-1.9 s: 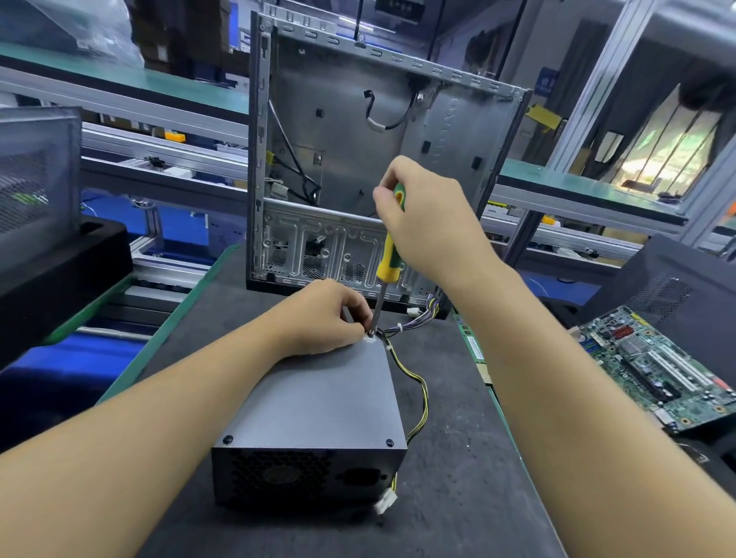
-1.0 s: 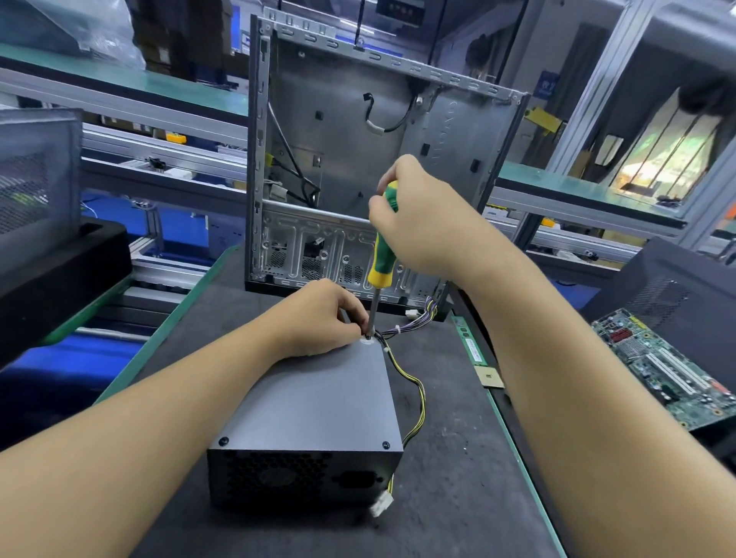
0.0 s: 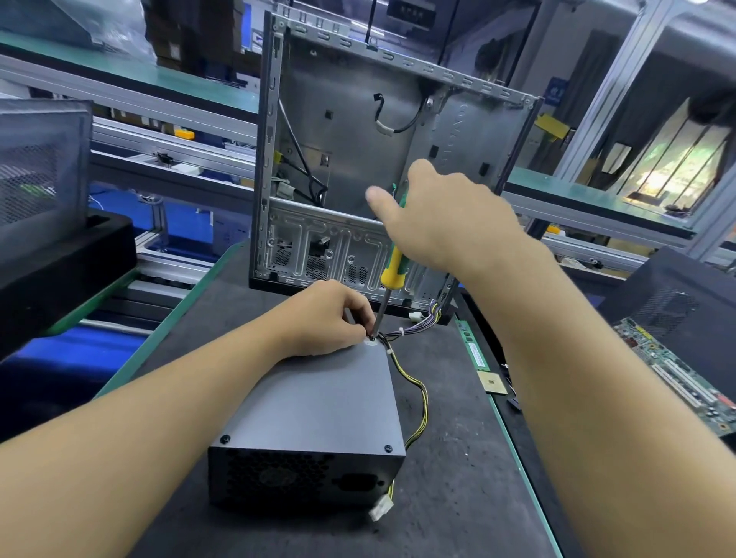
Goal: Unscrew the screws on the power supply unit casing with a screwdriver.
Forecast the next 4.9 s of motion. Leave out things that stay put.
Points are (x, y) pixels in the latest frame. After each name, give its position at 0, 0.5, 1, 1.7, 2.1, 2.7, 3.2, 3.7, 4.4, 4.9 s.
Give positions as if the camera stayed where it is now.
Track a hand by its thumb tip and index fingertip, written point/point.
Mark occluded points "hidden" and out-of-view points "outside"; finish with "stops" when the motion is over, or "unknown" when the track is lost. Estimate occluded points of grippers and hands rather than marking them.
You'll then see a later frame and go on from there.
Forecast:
right hand: (380, 186)/(420, 198) (385, 202)/(410, 205) (376, 218)/(382, 201) (377, 214)/(383, 199) (368, 216)/(371, 201) (384, 214)/(396, 187) (366, 194)/(403, 200) (384, 198)/(420, 205) (375, 200)/(398, 198) (369, 189)/(409, 199)

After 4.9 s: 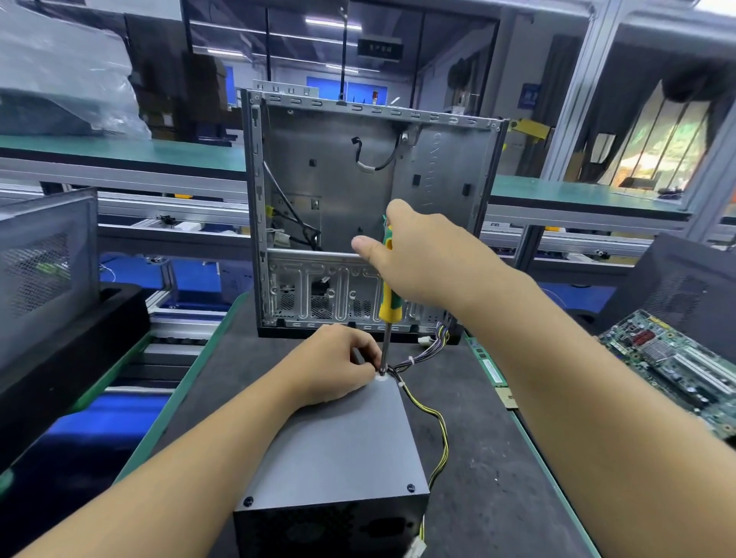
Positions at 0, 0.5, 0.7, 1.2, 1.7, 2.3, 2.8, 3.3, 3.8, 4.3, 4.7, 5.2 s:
right hand: (355, 234)/(395, 236) (382, 252)/(377, 238) (362, 237)/(394, 242) (377, 251)/(393, 256) (391, 252)/(368, 257) (372, 250)/(397, 265) (380, 243)/(393, 258) (370, 241)/(406, 263) (368, 235)/(405, 246) (368, 255)/(380, 244) (355, 238)/(387, 234) (343, 233)/(371, 236)

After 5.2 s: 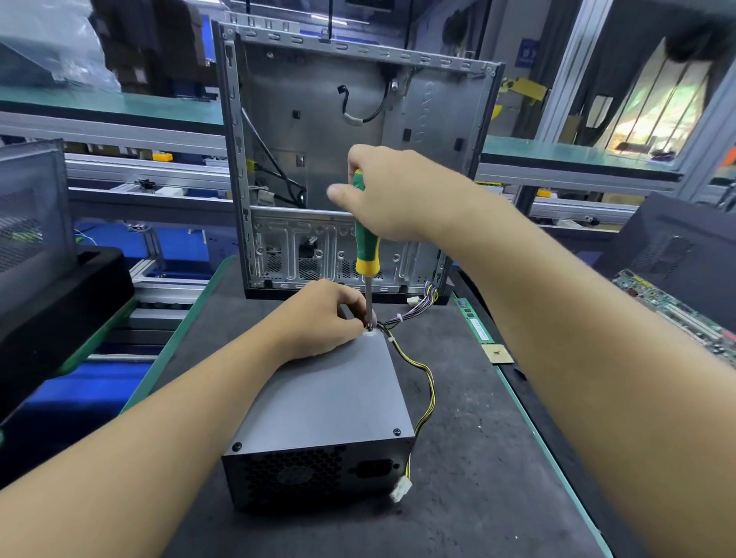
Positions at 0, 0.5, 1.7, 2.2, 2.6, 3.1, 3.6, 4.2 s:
left hand: (355, 325)/(374, 332) (352, 324)/(374, 330) (370, 329)/(372, 332) (374, 331)/(370, 330) (366, 328)/(374, 329) (366, 330)/(374, 331) (367, 329)/(373, 331) (374, 328)/(366, 329)
right hand: (327, 181)/(357, 186) (339, 179)/(370, 189) (348, 205)/(351, 186) (352, 196)/(359, 187) (349, 188)/(346, 181) (358, 191)/(364, 179) (353, 183)/(351, 183) (353, 174)/(361, 179)

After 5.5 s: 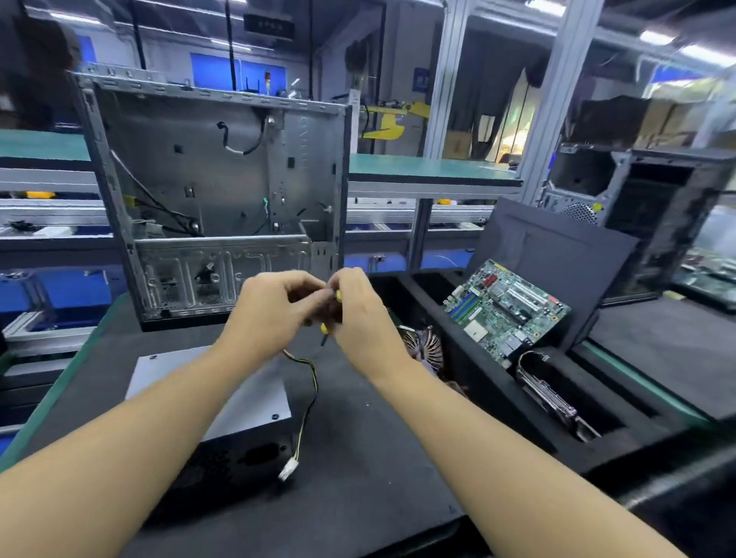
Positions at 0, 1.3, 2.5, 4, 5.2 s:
green and yellow screwdriver: (329, 319) (445, 311) (275, 318) (279, 316) (282, 316)
left hand: (327, 298)/(332, 299) (399, 348)/(415, 348) (280, 404)/(306, 380) (283, 382)/(296, 380) (272, 384)/(280, 387)
right hand: (328, 315)/(331, 299) (447, 285)/(462, 268) (253, 239)/(260, 233) (218, 244)/(270, 230) (226, 236)/(283, 248)

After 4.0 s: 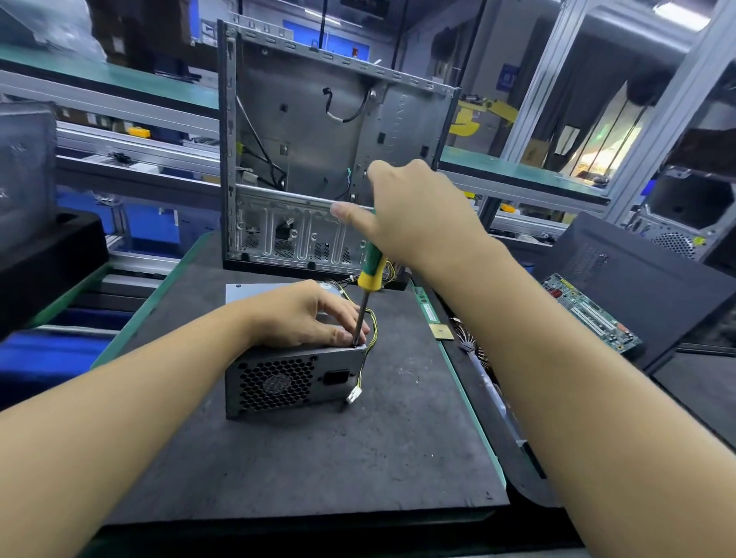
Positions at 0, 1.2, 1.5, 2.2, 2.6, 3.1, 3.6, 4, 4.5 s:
left hand: (354, 339)/(366, 340) (343, 338)/(350, 342) (341, 339)/(348, 344) (340, 338)/(352, 341) (339, 339)/(350, 343) (338, 341)/(347, 342) (340, 337)/(355, 342) stops
right hand: (335, 197)/(381, 194) (345, 191)/(389, 213) (363, 215)/(371, 210) (349, 200)/(388, 217) (346, 193)/(384, 214) (349, 190)/(385, 211) (342, 186)/(386, 218) (351, 201)/(370, 212) (350, 200)/(373, 207)

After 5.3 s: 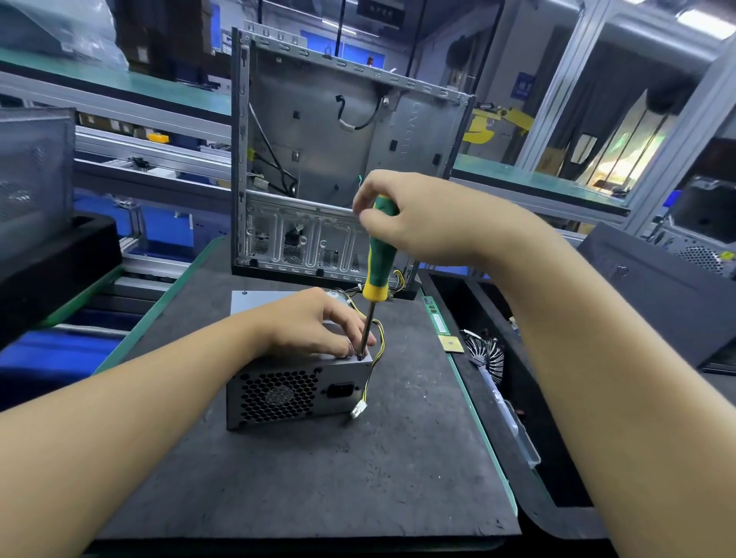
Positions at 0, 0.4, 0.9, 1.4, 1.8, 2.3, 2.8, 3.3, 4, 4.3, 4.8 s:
left hand: (345, 349)/(359, 355) (345, 350)/(356, 355) (343, 350)/(365, 355) (344, 354)/(366, 353) (351, 355)/(376, 345) (349, 358)/(357, 351) (341, 354)/(352, 354) (346, 355)/(358, 355) (341, 354)/(351, 353) (345, 353)/(366, 351) (345, 354)/(358, 354)
right hand: (361, 211)/(360, 215) (350, 198)/(377, 218) (351, 200)/(391, 225) (343, 196)/(387, 221) (367, 196)/(399, 223) (356, 192)/(393, 203) (359, 193)/(394, 211) (350, 195)/(384, 218) (365, 207)/(359, 213) (348, 191)/(376, 221) (352, 207)/(373, 222)

